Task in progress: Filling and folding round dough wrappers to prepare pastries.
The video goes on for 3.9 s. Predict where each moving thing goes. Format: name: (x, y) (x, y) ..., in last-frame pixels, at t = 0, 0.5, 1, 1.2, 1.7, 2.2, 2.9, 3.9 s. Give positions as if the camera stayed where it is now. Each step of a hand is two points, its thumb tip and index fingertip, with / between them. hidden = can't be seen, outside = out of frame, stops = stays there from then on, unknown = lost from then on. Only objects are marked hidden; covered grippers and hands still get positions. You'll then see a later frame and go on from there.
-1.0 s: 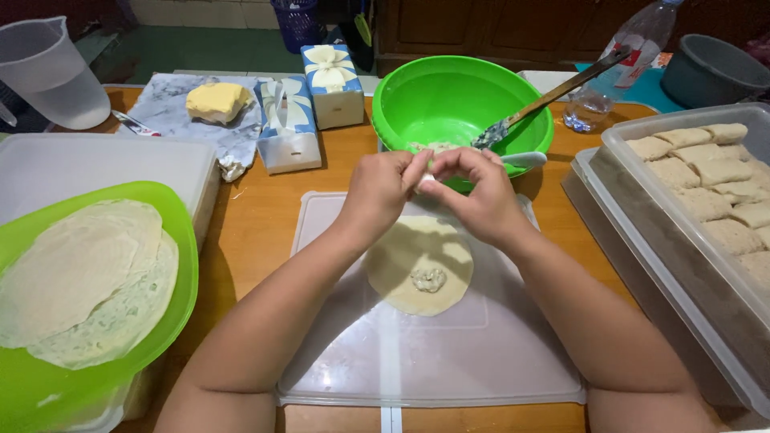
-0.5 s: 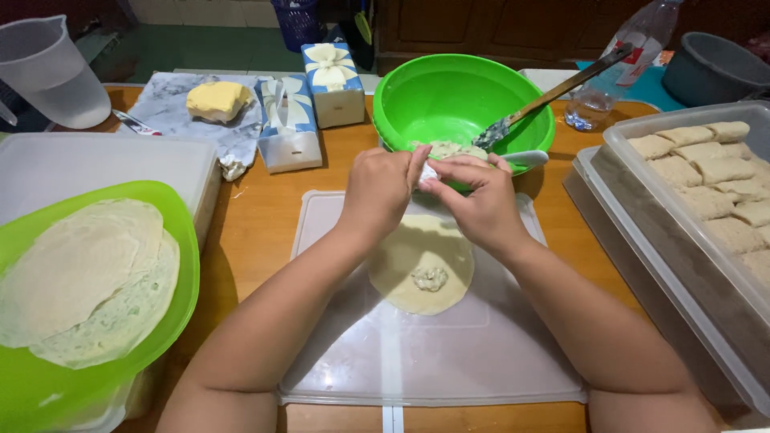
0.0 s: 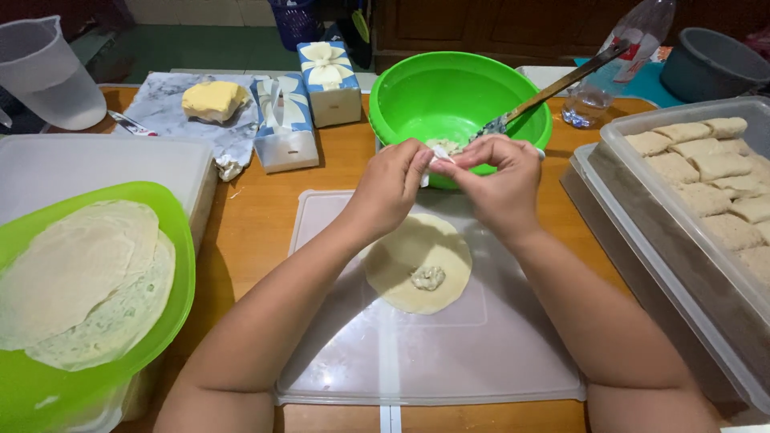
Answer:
small crumpled white tissue: (436, 158) (435, 166) (429, 166) (431, 164) (428, 167) (423, 162) (403, 171) (405, 184)
left hand: (429, 153)/(426, 162) (437, 160)/(427, 167) (429, 159)/(438, 161) (428, 159)/(434, 162) (426, 165)/(431, 162) (422, 155)/(431, 150) (406, 163)/(410, 161) (407, 171)/(410, 178)
right hand: (440, 166)/(456, 166) (435, 177)/(450, 175) (437, 166)/(436, 145) (438, 162)/(442, 160) (439, 161)/(434, 155) (431, 169)/(438, 151) (425, 177)/(415, 169) (420, 179)/(408, 172)

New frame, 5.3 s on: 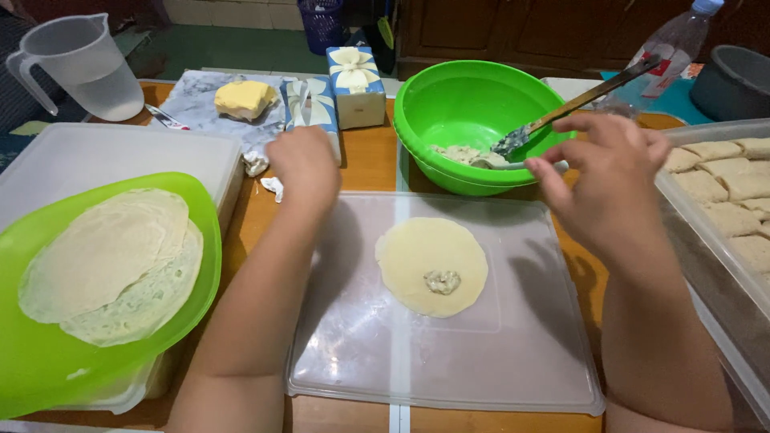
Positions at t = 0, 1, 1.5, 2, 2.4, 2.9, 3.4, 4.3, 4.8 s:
round dough wrapper with filling: (432, 266) (428, 266) (427, 263) (429, 259) (427, 251) (428, 248) (430, 249) (435, 249) (429, 248)
left hand: (313, 154)/(314, 155) (427, 335)/(414, 316) (420, 325)/(417, 318) (431, 314)/(420, 308) (421, 276)/(413, 272) (418, 263)/(427, 259) (422, 265)/(430, 257) (413, 263)/(422, 245) (431, 308)/(418, 254)
right hand: (530, 167)/(550, 169) (471, 316)/(471, 302) (468, 317)/(462, 308) (468, 307)/(467, 298) (454, 282)/(449, 275) (446, 253)/(445, 242) (447, 252)/(445, 241) (434, 294)/(435, 256) (445, 288)/(444, 240)

